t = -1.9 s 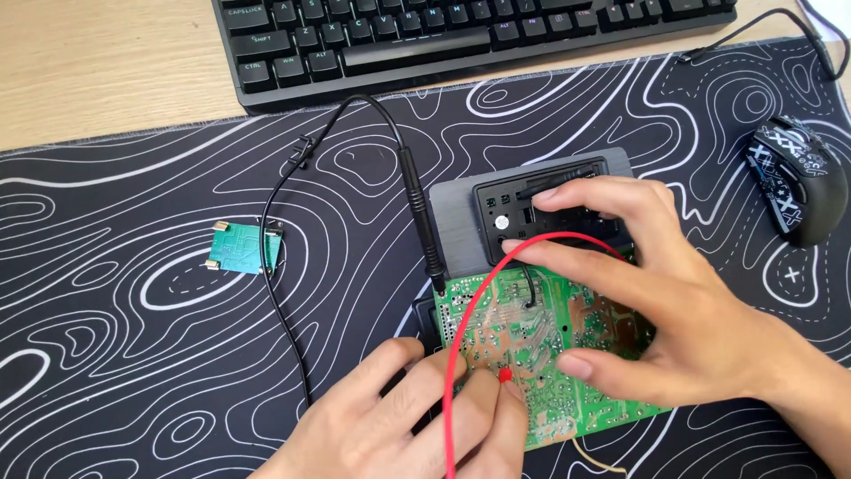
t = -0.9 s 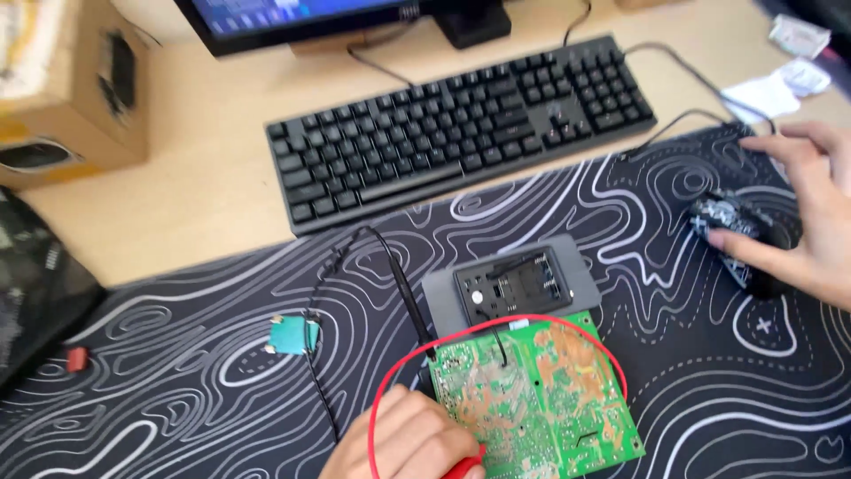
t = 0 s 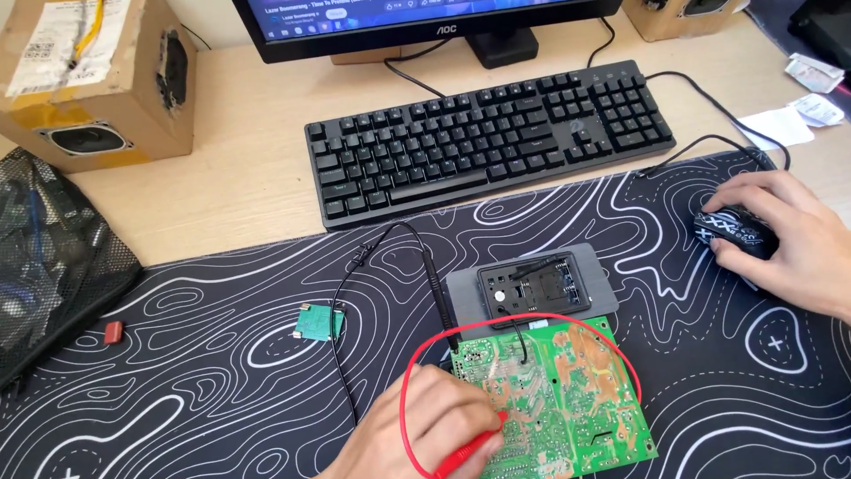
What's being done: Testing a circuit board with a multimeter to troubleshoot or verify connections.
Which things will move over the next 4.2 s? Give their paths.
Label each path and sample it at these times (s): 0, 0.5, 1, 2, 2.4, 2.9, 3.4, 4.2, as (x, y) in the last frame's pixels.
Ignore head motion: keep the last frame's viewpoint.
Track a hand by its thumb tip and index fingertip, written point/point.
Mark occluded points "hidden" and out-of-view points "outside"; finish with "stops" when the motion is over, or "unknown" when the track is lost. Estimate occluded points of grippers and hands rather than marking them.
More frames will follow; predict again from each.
red multimeter probe: (468, 450) (471, 459) (476, 455) (478, 449) (477, 435) (459, 416) (453, 419) (453, 422)
left hand: (503, 431)/(494, 419) (504, 444)/(494, 439) (508, 438)/(503, 426) (507, 442)/(500, 426) (502, 428)/(501, 410) (502, 416)/(500, 404) (492, 414)/(493, 406) (490, 414)/(493, 410)
right hand: (717, 242)/(709, 208) (716, 247)/(704, 213) (714, 242)/(705, 210) (699, 248)/(699, 207) (636, 348)/(626, 315) (634, 366)/(614, 332) (693, 252)/(693, 215) (705, 256)/(700, 220)

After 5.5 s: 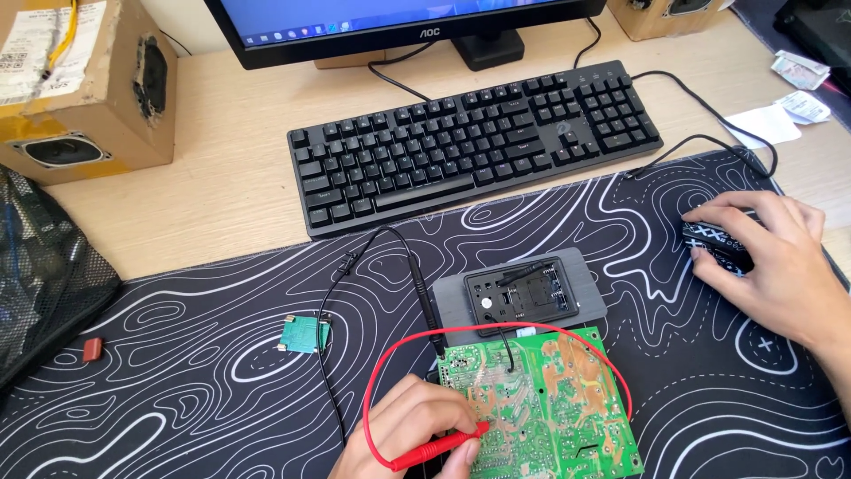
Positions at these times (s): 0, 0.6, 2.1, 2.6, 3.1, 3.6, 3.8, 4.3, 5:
right hand: (694, 258)/(688, 220) (694, 257)/(688, 220) (699, 251)/(694, 212) (705, 243)/(699, 203) (705, 243)/(701, 203) (705, 245)/(702, 206) (705, 247)/(701, 209) (700, 252)/(694, 213) (696, 255)/(689, 217)

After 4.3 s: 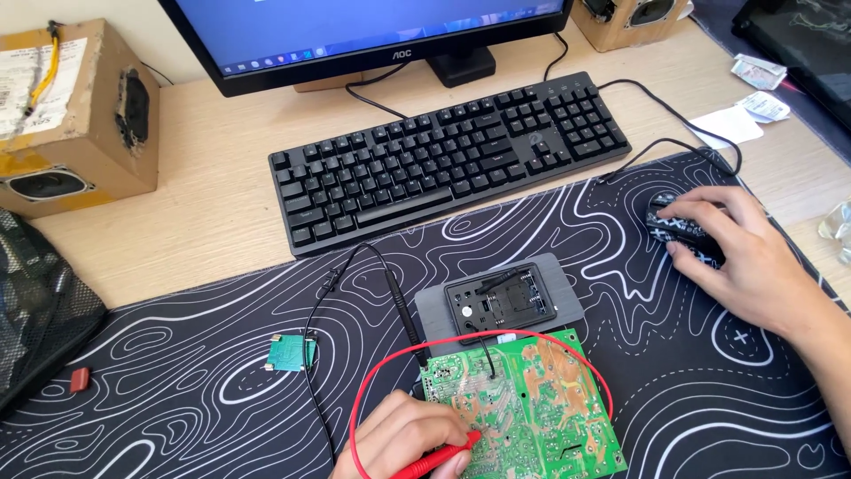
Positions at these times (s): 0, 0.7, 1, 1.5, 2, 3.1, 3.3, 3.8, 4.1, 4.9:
red multimeter probe: (435, 459) (434, 463) (436, 462) (440, 462) (436, 467) (422, 454) (436, 467) (445, 468) (434, 462) (388, 419)
black patterned computer mouse: (687, 230) (682, 233) (683, 234) (690, 226) (689, 227) (716, 210) (710, 215) (705, 216) (702, 220) (696, 222)
left hand: (473, 445)/(469, 440) (473, 446)/(468, 441) (472, 445)/(468, 441) (476, 444)/(470, 443) (470, 449)/(464, 453) (459, 445)/(456, 442) (474, 456)/(468, 442) (482, 466)/(478, 446) (472, 458)/(468, 439) (430, 406)/(426, 397)
right hand: (672, 251)/(663, 214) (668, 254)/(659, 218) (669, 253)/(660, 217) (673, 239)/(668, 204) (674, 244)/(666, 209) (701, 224)/(703, 180) (695, 229)/(700, 185) (693, 231)/(691, 193) (685, 238)/(690, 190) outside/(567, 343)

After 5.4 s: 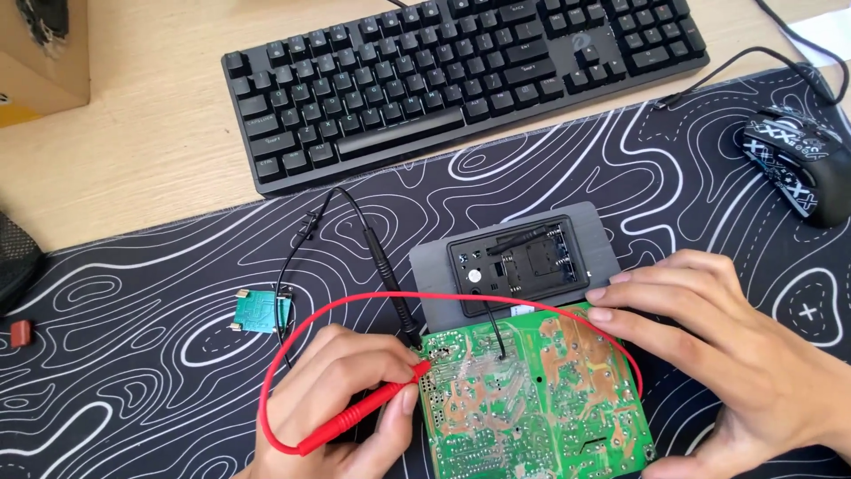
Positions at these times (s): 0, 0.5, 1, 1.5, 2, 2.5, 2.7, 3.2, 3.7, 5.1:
red multimeter probe: (364, 407) (366, 418) (381, 438) (383, 440) (386, 438) (384, 438) (384, 437) (389, 449) (398, 454) (401, 452)
black patterned computer mouse: (798, 164) (798, 164) (805, 161) (803, 161) (809, 158) (816, 165) (816, 167) (813, 157) (816, 152) (819, 152)
left hand: (416, 387)/(412, 375) (420, 399)/(413, 390) (431, 412)/(428, 415) (432, 414)/(429, 417) (432, 412)/(429, 416) (429, 411)/(430, 415) (431, 411)/(428, 413) (439, 425)/(436, 428) (447, 430)/(445, 436) (449, 429)/(447, 434)
right hand: outside/(601, 321) outside/(603, 319) (765, 179)/(763, 132) (770, 174)/(765, 127) (788, 168)/(797, 110) (807, 177)/(796, 125) (805, 178)/(794, 126) (798, 169)/(804, 108) (798, 170)/(823, 109) (802, 171)/(826, 111)

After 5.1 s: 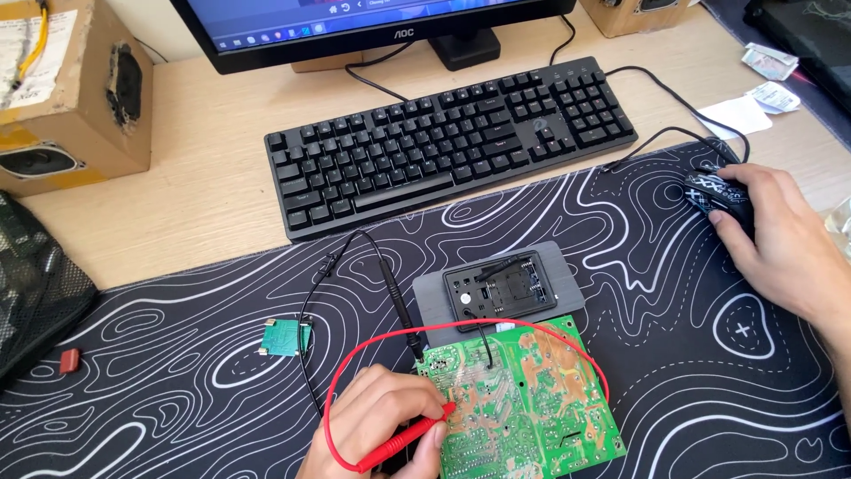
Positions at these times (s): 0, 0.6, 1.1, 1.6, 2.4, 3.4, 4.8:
red multimeter probe: (407, 436) (397, 440) (485, 443) (822, 255) (587, 377) (758, 209) (759, 209)
left hand: (446, 417)/(444, 420) (436, 423)/(427, 409) (488, 425)/(496, 391) (454, 421)/(444, 426) (426, 404)/(413, 423) stops
right hand: (717, 216)/(726, 172) (703, 221)/(713, 169) (558, 458)/(535, 408) (815, 195)/(811, 215) (560, 392)/(544, 379) (747, 226)/(769, 242) (747, 229)/(767, 240)

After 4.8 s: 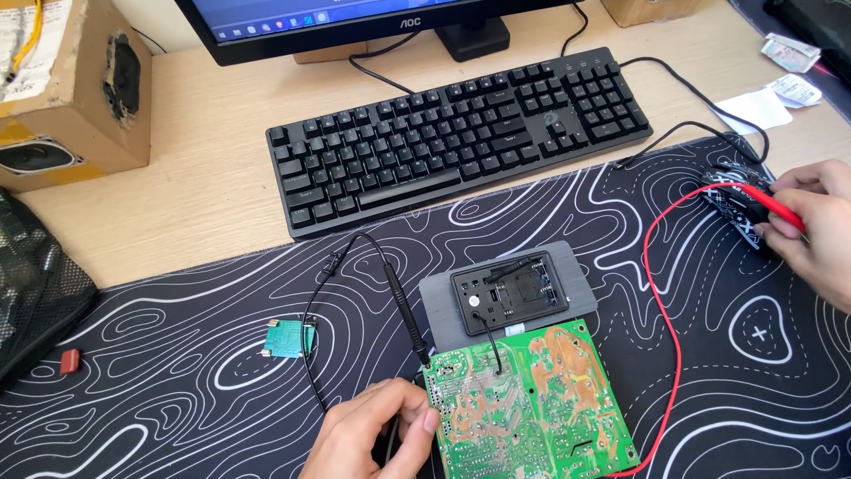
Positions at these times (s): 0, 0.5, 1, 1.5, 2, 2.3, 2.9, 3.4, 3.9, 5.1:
red multimeter probe: (777, 208) (775, 206) (776, 207) (777, 207) (689, 284) (617, 382) (593, 424) (593, 433) (540, 241) (573, 226)
right hand: (763, 228)/(784, 239) (764, 230)/(786, 241) (764, 229)/(784, 238) (760, 229)/(792, 241) (692, 294)/(670, 325) (595, 407)/(574, 390) (588, 449)/(548, 417) (596, 454)/(553, 421) (515, 288)/(499, 270) (545, 268)/(540, 262)

